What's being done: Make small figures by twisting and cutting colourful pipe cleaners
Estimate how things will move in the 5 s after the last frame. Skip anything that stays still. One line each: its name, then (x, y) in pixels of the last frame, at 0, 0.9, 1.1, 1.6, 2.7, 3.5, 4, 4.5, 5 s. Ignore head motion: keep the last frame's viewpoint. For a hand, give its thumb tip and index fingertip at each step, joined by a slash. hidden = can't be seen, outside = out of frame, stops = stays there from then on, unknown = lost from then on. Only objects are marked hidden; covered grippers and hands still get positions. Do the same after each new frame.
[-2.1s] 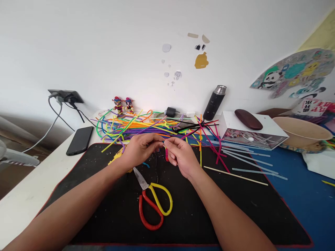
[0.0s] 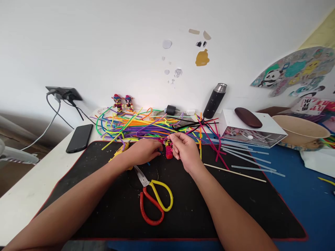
magenta pipe cleaner: hidden hidden hidden hidden hidden (167, 136) (165, 133) (192, 125) (187, 125)
left hand: (158, 153)/(160, 153) (151, 132)/(153, 132) (148, 130)/(148, 131) (150, 137)/(153, 138) (173, 137)/(172, 140) (162, 133)/(161, 139) (160, 131)/(160, 133) (158, 138)/(160, 140) (157, 140)/(159, 141)
right hand: (170, 134)/(170, 140) (181, 127)/(179, 132) (183, 126)/(181, 131) (189, 124)/(187, 129) (179, 128)/(174, 134) (166, 140)/(163, 138) (172, 134)/(169, 138) (197, 119)/(191, 127) (191, 118)/(185, 127)

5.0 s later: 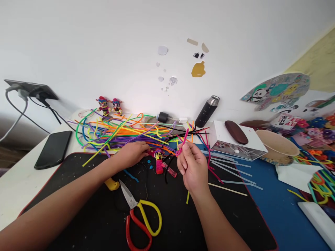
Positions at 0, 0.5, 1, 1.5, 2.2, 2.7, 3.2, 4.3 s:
magenta pipe cleaner: (181, 149) (185, 137) (169, 155) (161, 177) (158, 185) (155, 188) (154, 190) (148, 191)
left hand: (148, 153)/(149, 153) (148, 147)/(147, 149) (152, 145)/(153, 142) (150, 152)/(151, 149) (148, 150)/(149, 149) (147, 153)/(151, 148) (149, 153)/(152, 149) (150, 150)/(147, 148)
right hand: (185, 143)/(178, 149) (190, 129)/(183, 135) (173, 141)/(167, 150) (159, 154)/(157, 164) (153, 159)/(151, 168) (151, 159)/(152, 167) (149, 161)/(149, 169) (144, 170)/(148, 178)

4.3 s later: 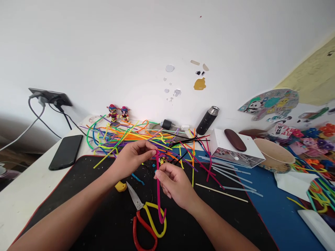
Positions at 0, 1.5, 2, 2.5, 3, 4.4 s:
magenta pipe cleaner: (159, 190) (150, 194) (153, 195) (163, 189) (171, 190) (156, 163)
left hand: (160, 152)/(156, 152) (161, 159)/(160, 157) (158, 154)/(156, 154) (154, 162)/(155, 164) (159, 171)/(157, 172) (152, 156)/(150, 157)
right hand: (155, 170)/(157, 179) (152, 170)/(152, 178) (149, 174)/(152, 183) (157, 175)/(163, 182) (162, 157)/(166, 165) (154, 168)/(158, 177)

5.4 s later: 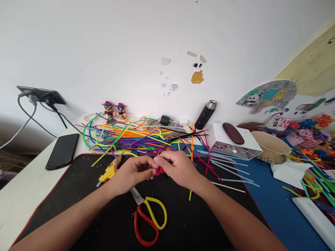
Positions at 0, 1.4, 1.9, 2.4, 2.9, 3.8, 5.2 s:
magenta pipe cleaner: (158, 169) (179, 196) (178, 203) (179, 197) (180, 196) (182, 201) (176, 202)
left hand: (158, 172)/(156, 172) (155, 160)/(151, 163) (152, 155)/(148, 157) (152, 159)/(150, 159) (158, 170)/(158, 168) (142, 159)/(143, 161) (145, 166)/(144, 170)
right hand: (155, 158)/(157, 169) (153, 161)/(154, 175) (147, 170)/(149, 185) (155, 163)/(154, 174) (158, 161)/(158, 172) (156, 170)/(155, 181) (155, 167)/(153, 178)

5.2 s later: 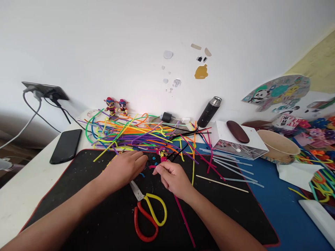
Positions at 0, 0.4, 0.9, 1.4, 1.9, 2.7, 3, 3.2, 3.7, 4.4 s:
magenta pipe cleaner: (176, 199) (176, 199) (179, 201) (183, 204) (176, 201) (181, 194) (184, 197) (185, 197) (182, 199) (166, 184)
left hand: (145, 162)/(145, 166) (153, 169)/(150, 177) (151, 173)/(149, 183) (146, 179)/(141, 183) (151, 169)/(146, 174) (162, 167)/(165, 159) (169, 168)/(170, 170) (168, 168)/(172, 162) (168, 178)/(177, 173) (161, 149)/(158, 154)
right hand: (155, 164)/(154, 175) (157, 168)/(152, 177) (157, 168)/(154, 178) (153, 174)/(151, 183) (153, 173)/(151, 178) (162, 158)/(159, 165) (162, 167)/(163, 168) (162, 165)/(161, 165) (159, 169)/(158, 169) (155, 153)/(155, 158)

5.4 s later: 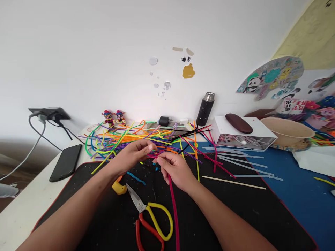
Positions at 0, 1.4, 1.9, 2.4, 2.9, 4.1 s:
magenta pipe cleaner: (172, 195) (172, 200) (171, 200) (171, 200) (169, 202) (168, 202)
left hand: (155, 145)/(153, 152) (162, 153)/(162, 154) (160, 153)/(155, 159) (164, 160)/(157, 158) (158, 148)/(153, 152) (162, 157)/(160, 157)
right hand: (156, 157)/(154, 163) (162, 152)/(163, 155) (161, 153)/(163, 157) (162, 152)/(163, 158) (159, 155)/(159, 159) (161, 153)/(164, 158)

